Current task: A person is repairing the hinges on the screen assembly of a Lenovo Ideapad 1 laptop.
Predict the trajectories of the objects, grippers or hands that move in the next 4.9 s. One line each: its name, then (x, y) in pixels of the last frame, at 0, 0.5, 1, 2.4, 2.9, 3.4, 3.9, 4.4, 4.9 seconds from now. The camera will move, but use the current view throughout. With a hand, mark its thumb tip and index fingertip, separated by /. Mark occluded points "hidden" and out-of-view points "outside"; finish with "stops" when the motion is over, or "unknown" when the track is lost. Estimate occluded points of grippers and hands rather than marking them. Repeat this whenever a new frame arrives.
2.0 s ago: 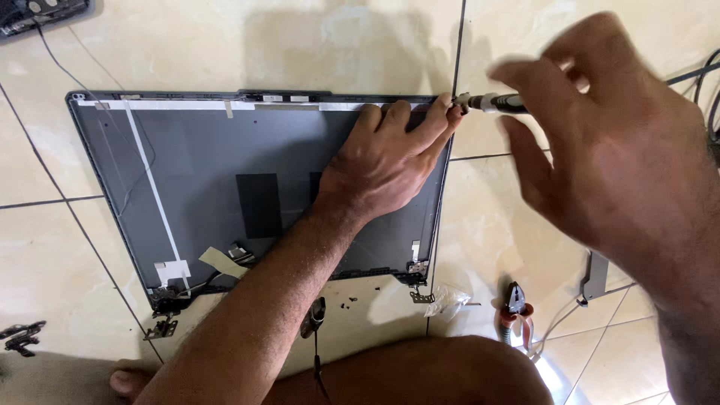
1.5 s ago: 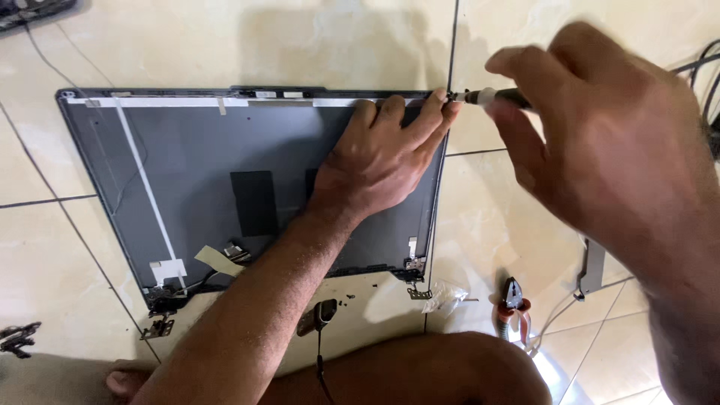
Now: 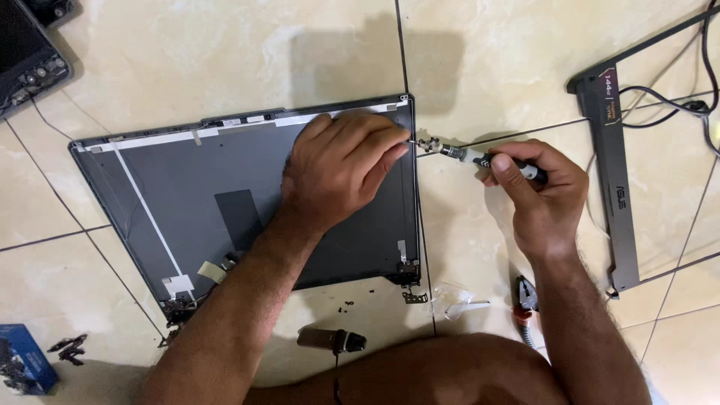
gray laptop screen back cover: (259, 202) (259, 202) (276, 208) hidden hidden outside outside outside outside
black and gray precision screwdriver: (486, 160) (478, 167) (515, 151) stops
left hand: (404, 143)/(402, 134) (414, 156)/(412, 149) (158, 140)/(144, 124) unknown
right hand: (495, 158)/(497, 154) (481, 157)/(482, 161) (494, 208)/(502, 195) (442, 267)/(444, 228) (381, 220)/(380, 177) (398, 211)/(401, 210) (315, 289)/(301, 266) (228, 361)/(227, 317) outside/(526, 378)

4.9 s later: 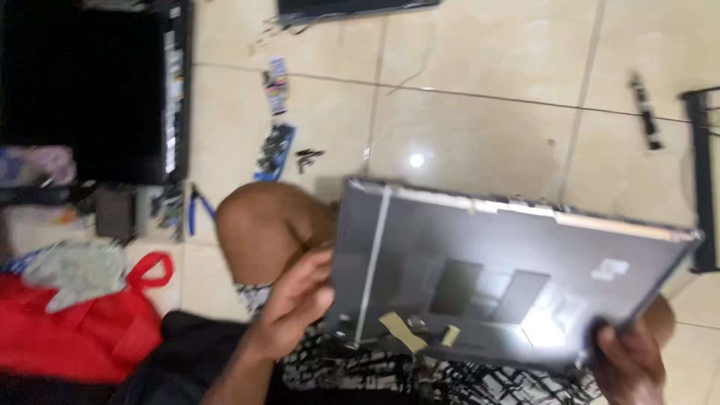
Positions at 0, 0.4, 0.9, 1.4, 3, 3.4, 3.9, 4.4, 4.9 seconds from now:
gray laptop screen back cover: (495, 276) (474, 322) (477, 327) (477, 324) (381, 285) (378, 296) (359, 274) stops
black and gray precision screwdriver: (646, 113) hidden hidden hidden hidden hidden (501, 242) (486, 254) (490, 261)
left hand: (329, 293)/(340, 253) (315, 301)/(327, 254) (319, 339)/(333, 281) (322, 344)/(337, 287) (445, 203)/(452, 195) (441, 215)/(449, 197) (425, 192)/(420, 167) (465, 214)/(470, 208) (474, 227)/(479, 223)
right hand: (603, 332)/(614, 297) (593, 352)/(583, 319) (589, 340)/(582, 296) (578, 333)/(575, 292) (628, 132)/(626, 144) (626, 110)/(612, 129) (523, 241)/(514, 220) (514, 249)/(492, 238) (523, 257)/(496, 246)

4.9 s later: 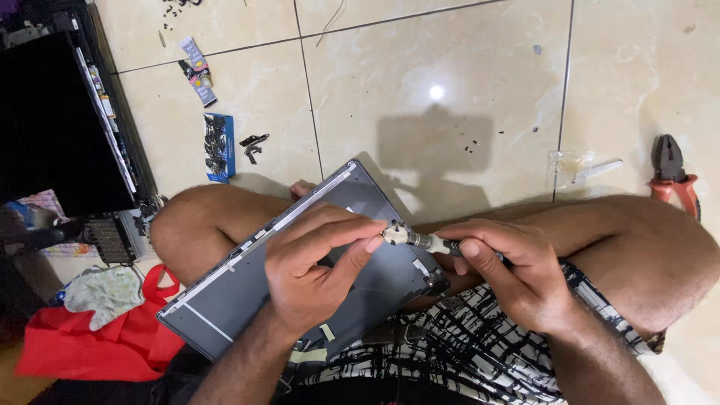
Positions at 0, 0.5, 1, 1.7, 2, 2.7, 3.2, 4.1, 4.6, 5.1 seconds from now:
gray laptop screen back cover: (309, 276) (309, 276) (309, 276) (309, 276) (309, 276) (322, 265) (306, 274) stops
black and gray precision screwdriver: (448, 246) (445, 250) (444, 251) (454, 241) (665, 135) (654, 96) (622, 147) (462, 257) (479, 271) (466, 335)
small clear plastic bag: (569, 168) (569, 168) (569, 168) (569, 168) (569, 168) (601, 114) stops
left hand: (376, 233)/(379, 227) (380, 243)/(382, 238) (380, 242)/(381, 238) (380, 246)/(374, 229) (342, 209)/(339, 186) (348, 193)/(337, 158) (378, 204)/(380, 188) (398, 241)/(396, 226) (410, 256)/(412, 246) (394, 337)/(396, 334)
right hand: (466, 247)/(440, 234) (465, 255)/(439, 237) (462, 255)/(438, 237) (476, 247)/(461, 213) (625, 158)/(637, 131) (610, 119)/(627, 96) (601, 164)/(607, 149) (449, 261)/(441, 243) (467, 278)/(460, 254) (449, 343)/(455, 323)

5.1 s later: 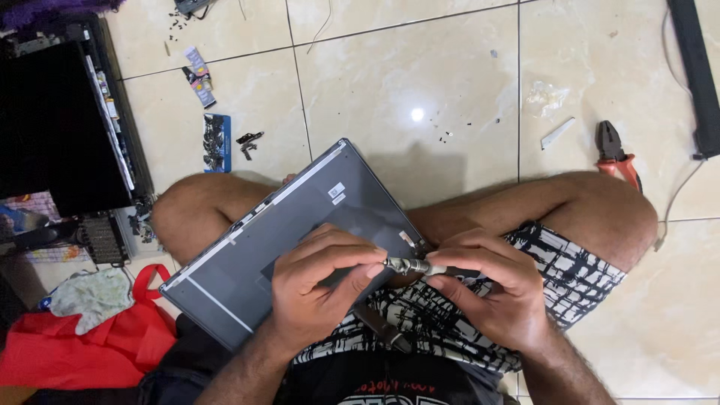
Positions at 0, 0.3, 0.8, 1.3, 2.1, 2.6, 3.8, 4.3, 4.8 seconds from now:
gray laptop screen back cover: (295, 250) (295, 250) (301, 256) outside outside (249, 288) (279, 276) stops
black and gray precision screwdriver: (441, 269) (441, 292) (462, 288) (542, 232) (526, 221) (506, 238) (386, 200) stops
left hand: (379, 260)/(381, 256) (379, 301)/(384, 296) (294, 191)/(291, 190) outside (92, 205)/(147, 211) (230, 212)/(224, 231) (314, 204)/(313, 196) (321, 199)/(322, 197) (325, 196)/(323, 192)
right hand: (427, 278)/(430, 258) (434, 291)/(440, 288) (455, 286)/(474, 281) (525, 238)/(545, 222) (512, 231)/(531, 215) (513, 256)/(512, 234) (392, 214)/(402, 188) (391, 211)/(399, 185) (390, 212)/(396, 189)

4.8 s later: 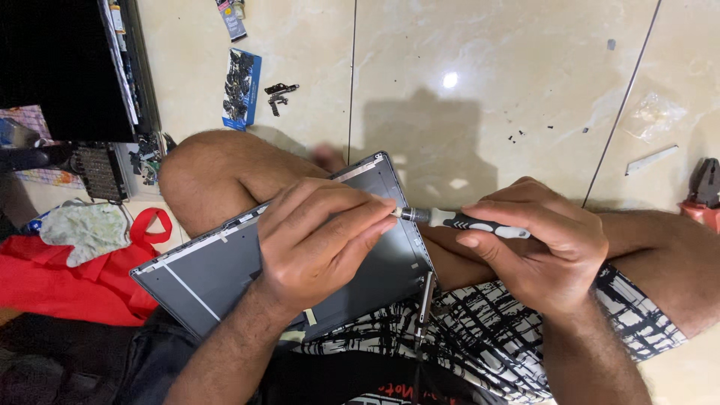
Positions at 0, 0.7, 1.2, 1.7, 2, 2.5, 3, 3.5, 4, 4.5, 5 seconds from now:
black and gray precision screwdriver: (461, 220) (468, 220) (446, 230) (459, 232) (456, 232) (439, 236) (455, 222) (452, 220) (458, 218) (466, 184) (449, 181)
left hand: (390, 209)/(389, 204) (395, 217)/(389, 210) (376, 218)/(384, 216) (356, 211)/(359, 213) (362, 210)/(374, 215) (361, 209)/(372, 211) (357, 208)/(376, 194) (380, 224)/(374, 213) (369, 214)/(366, 187) (374, 152)/(379, 145) (377, 164)/(383, 156)
right hand: (455, 232)/(471, 208) (472, 221)/(473, 208) (439, 233)/(447, 224) (457, 241)/(464, 220) (459, 240)/(470, 218) (445, 249)/(462, 233) (463, 232)/(474, 211) (459, 225)/(462, 209) (464, 221)/(464, 209) (474, 200)/(495, 185) (458, 190)/(469, 189)

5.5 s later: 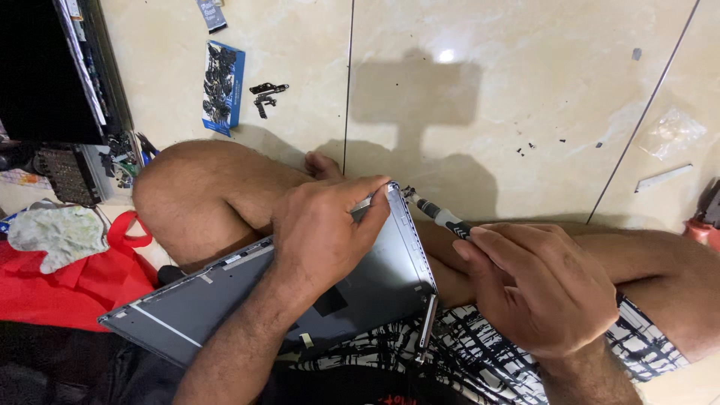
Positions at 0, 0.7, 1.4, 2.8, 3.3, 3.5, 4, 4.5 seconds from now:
gray laptop screen back cover: (295, 290) (295, 290) (289, 294) (285, 303) (288, 300) (283, 303) (284, 302) (285, 295)
black and gray precision screwdriver: (452, 222) (449, 222) (433, 225) (428, 198) (425, 201) (426, 202) (438, 200) (421, 201)
left hand: (380, 191)/(383, 178) (383, 191)/(389, 176) (389, 189)/(395, 177) (371, 187)/(369, 215) (374, 188)/(379, 214) (377, 186)/(369, 217) (377, 186)/(376, 212) (385, 186)/(375, 208)
right hand: (466, 234)/(472, 234) (458, 237)/(468, 235) (440, 251)/(441, 234) (423, 204)/(446, 197) (431, 211)/(434, 197) (437, 216)/(431, 201) (462, 225)/(433, 191) (428, 199)/(430, 196)

